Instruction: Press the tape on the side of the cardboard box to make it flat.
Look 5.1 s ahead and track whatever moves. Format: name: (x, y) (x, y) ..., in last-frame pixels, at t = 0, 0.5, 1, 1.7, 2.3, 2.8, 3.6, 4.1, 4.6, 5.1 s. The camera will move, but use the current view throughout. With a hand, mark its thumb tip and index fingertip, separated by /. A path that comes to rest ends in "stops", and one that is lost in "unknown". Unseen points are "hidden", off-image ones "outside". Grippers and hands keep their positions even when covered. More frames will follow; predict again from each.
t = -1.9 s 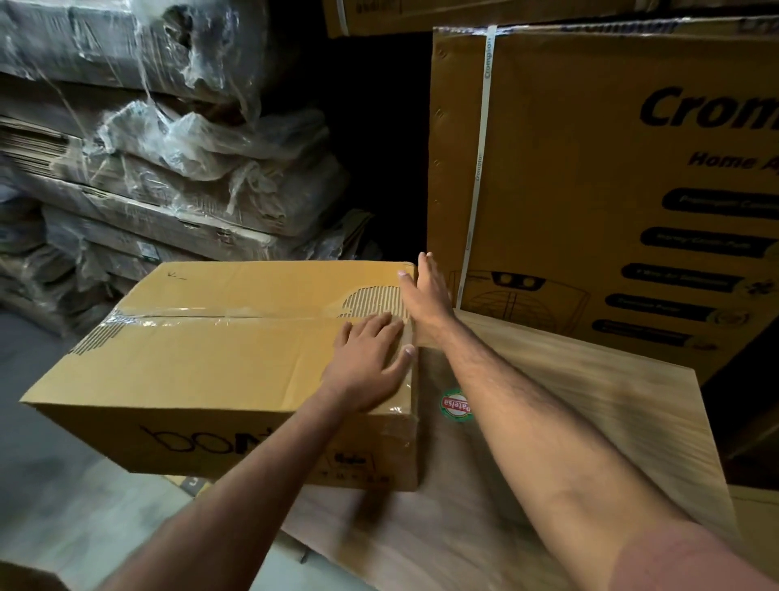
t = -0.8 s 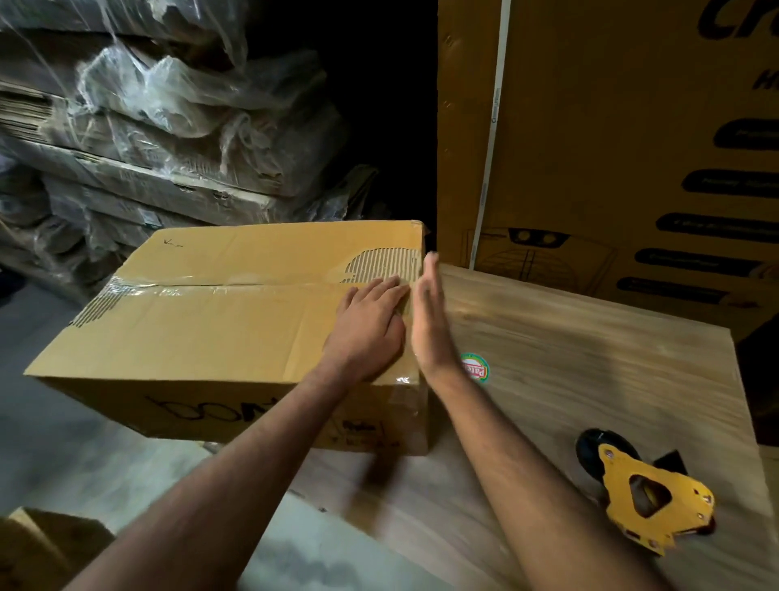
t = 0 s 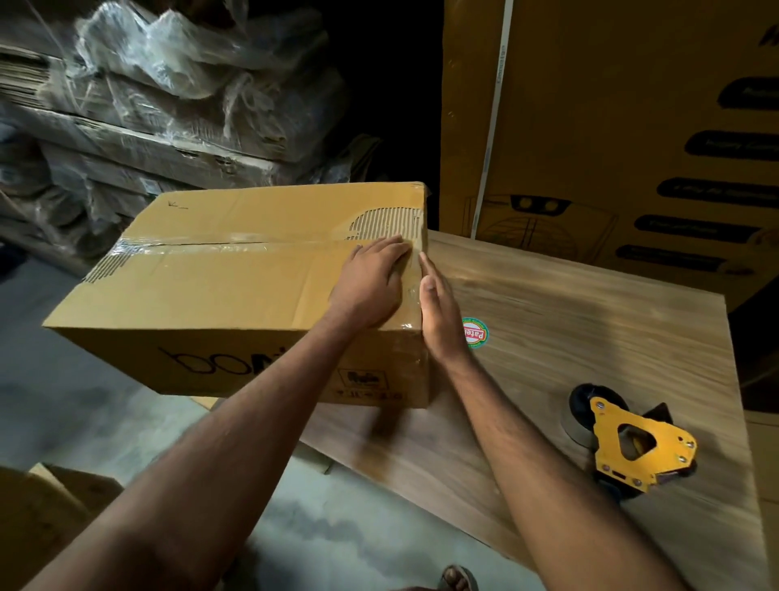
brown boAt cardboard box: (256, 280) (256, 280) (256, 280) (256, 280) (263, 280) (310, 298) (277, 345) (313, 334) (311, 301) (328, 279)
left hand: (398, 265)/(406, 246) (382, 261)/(383, 233) (387, 256)/(387, 233) (389, 259)/(390, 231) (436, 290)/(397, 231) (361, 408)/(392, 310) (206, 418)/(163, 346) (245, 429)/(235, 346) (257, 369)/(248, 304) (307, 358)/(288, 279)
right hand: (421, 275)/(418, 256) (395, 335)/(391, 306) (410, 230)/(408, 214) (396, 194)/(419, 171) (409, 202)/(415, 173) (377, 249)/(396, 225) (267, 345)/(309, 307) (317, 335)/(338, 308) (352, 349)/(370, 305) (387, 338)/(398, 277)

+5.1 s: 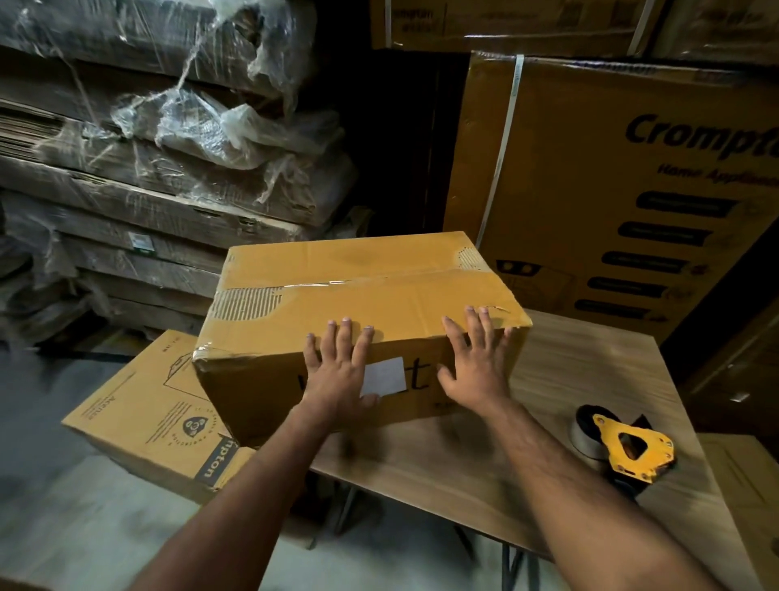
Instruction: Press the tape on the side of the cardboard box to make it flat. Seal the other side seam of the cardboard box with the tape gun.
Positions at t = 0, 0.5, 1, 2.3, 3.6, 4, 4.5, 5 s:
brown boAt cardboard box: (359, 327) (358, 322) (340, 322) stops
yellow and black tape gun: (627, 448) (627, 448) (627, 448) (537, 248) (533, 269) (522, 277) (514, 289) (509, 288)
left hand: (379, 390)/(364, 320) (389, 382)/(377, 313) (516, 488)/(517, 453) (515, 216)/(538, 259) (466, 200)/(459, 207) (467, 210)/(458, 214) (457, 223)/(442, 225) (445, 212)/(449, 217)
right hand: (440, 370)/(449, 318) (440, 358)/(454, 301) (550, 467)/(609, 460) (571, 290)/(570, 299) (542, 270)/(542, 277) (526, 275)/(528, 282) (518, 284)/(522, 292) (520, 287)/(522, 299)

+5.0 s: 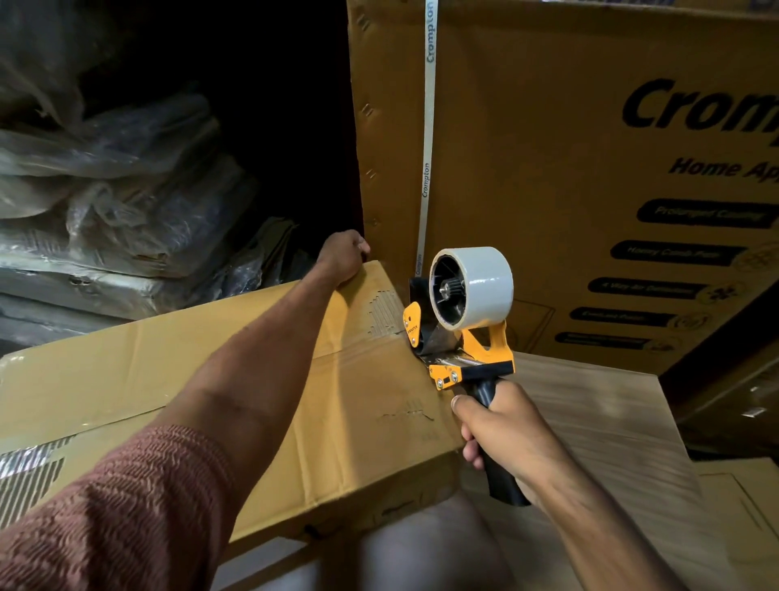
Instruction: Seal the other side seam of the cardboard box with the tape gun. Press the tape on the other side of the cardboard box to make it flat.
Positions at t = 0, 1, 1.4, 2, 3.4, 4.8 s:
brown boAt cardboard box: (237, 414) (237, 414) (237, 414) (237, 414) (261, 446) (213, 486)
yellow and black tape gun: (463, 341) (542, 481) outside outside outside hidden
left hand: (362, 244)/(369, 250) (407, 286)/(381, 266) (447, 384)/(443, 345) (468, 502)/(457, 399) (537, 519)/(522, 477) (429, 487)/(416, 441)
right hand: (460, 400)/(464, 417) (513, 520)/(522, 542) (543, 580)/outside outside outside (460, 550)/(474, 465)

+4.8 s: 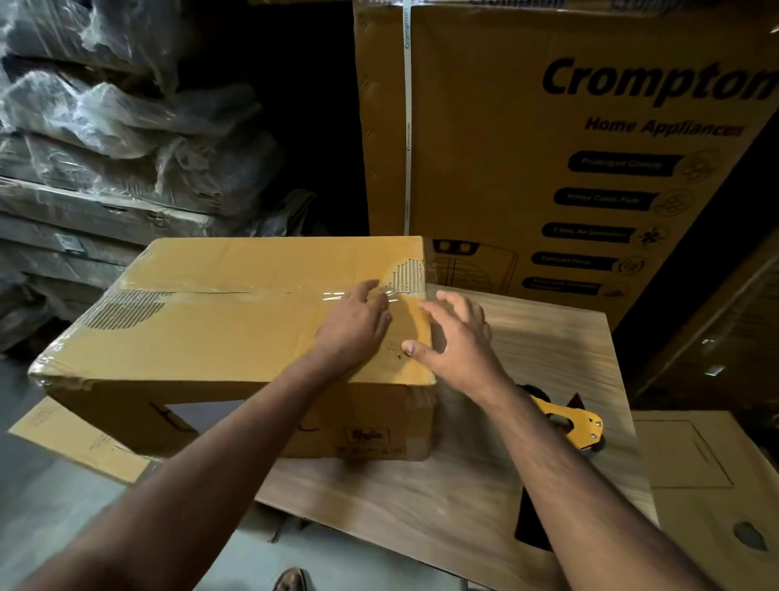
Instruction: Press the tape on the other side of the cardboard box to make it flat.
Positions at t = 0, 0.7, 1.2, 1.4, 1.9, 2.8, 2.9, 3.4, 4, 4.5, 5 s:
right hand: (404, 341)/(419, 299) (403, 244)/(416, 227) (411, 239)/(417, 226) (405, 271)/(418, 250) (392, 374)/(408, 340) (387, 258)/(411, 244) (391, 246)/(413, 233) (428, 229)/(405, 259) (437, 274)/(422, 274) (444, 282)/(448, 277) (438, 344)/(430, 322)

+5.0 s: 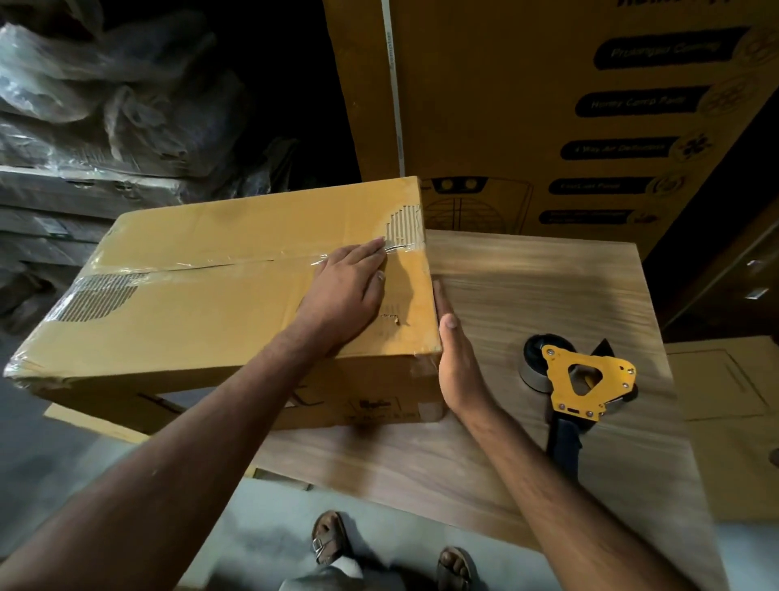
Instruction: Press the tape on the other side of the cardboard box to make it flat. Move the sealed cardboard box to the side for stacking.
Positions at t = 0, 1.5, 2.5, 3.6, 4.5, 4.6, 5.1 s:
brown boAt cardboard box: (237, 302) (237, 302) (237, 302) (300, 323) (334, 339) (319, 341) (8, 372)
left hand: (380, 273)/(383, 248) (395, 265)/(393, 234) (397, 265)/(393, 236) (271, 496)/(244, 452) (150, 482)/(166, 467) (127, 502)/(144, 487) outside
right hand: (441, 306)/(432, 279) (394, 160)/(402, 173) (427, 325)/(437, 281) (305, 463)/(326, 406) (437, 392)/(446, 381) (419, 390)/(427, 376) (59, 367)/(97, 332)

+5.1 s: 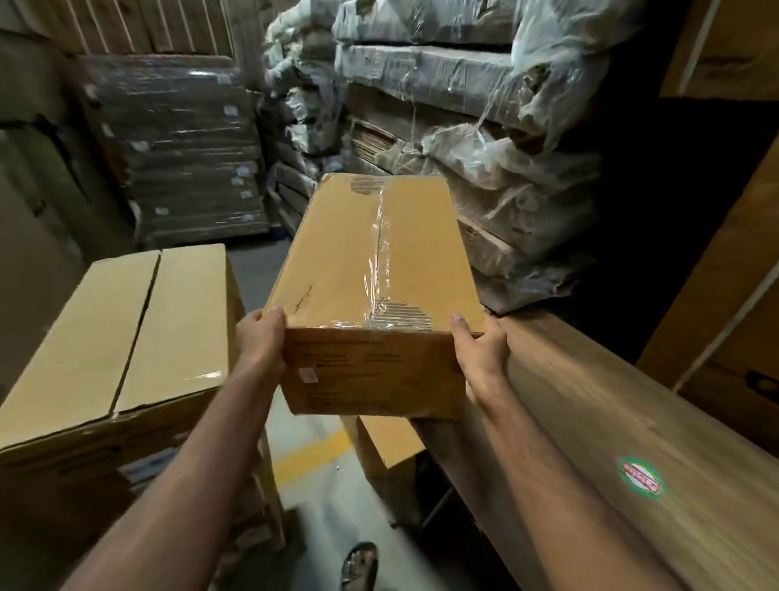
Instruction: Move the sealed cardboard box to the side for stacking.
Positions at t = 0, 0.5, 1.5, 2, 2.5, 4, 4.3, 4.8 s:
brown boAt cardboard box: (377, 292) (341, 241) (353, 318) (365, 316) (369, 312) (379, 325) stops
left hand: (279, 313)/(280, 313) (278, 249)/(280, 249) (332, 350)/(302, 363) (316, 334)/(304, 331) (326, 336)/(301, 331) (172, 348)/(197, 340) (51, 396)/(82, 383) outside/(36, 460)
right hand: (459, 312)/(473, 307) (386, 247)/(390, 248) (365, 338)/(382, 342) (343, 344)/(355, 354) (369, 334)/(396, 335) (335, 359)/(334, 365) (236, 386)/(237, 366) (185, 371)/(233, 360)

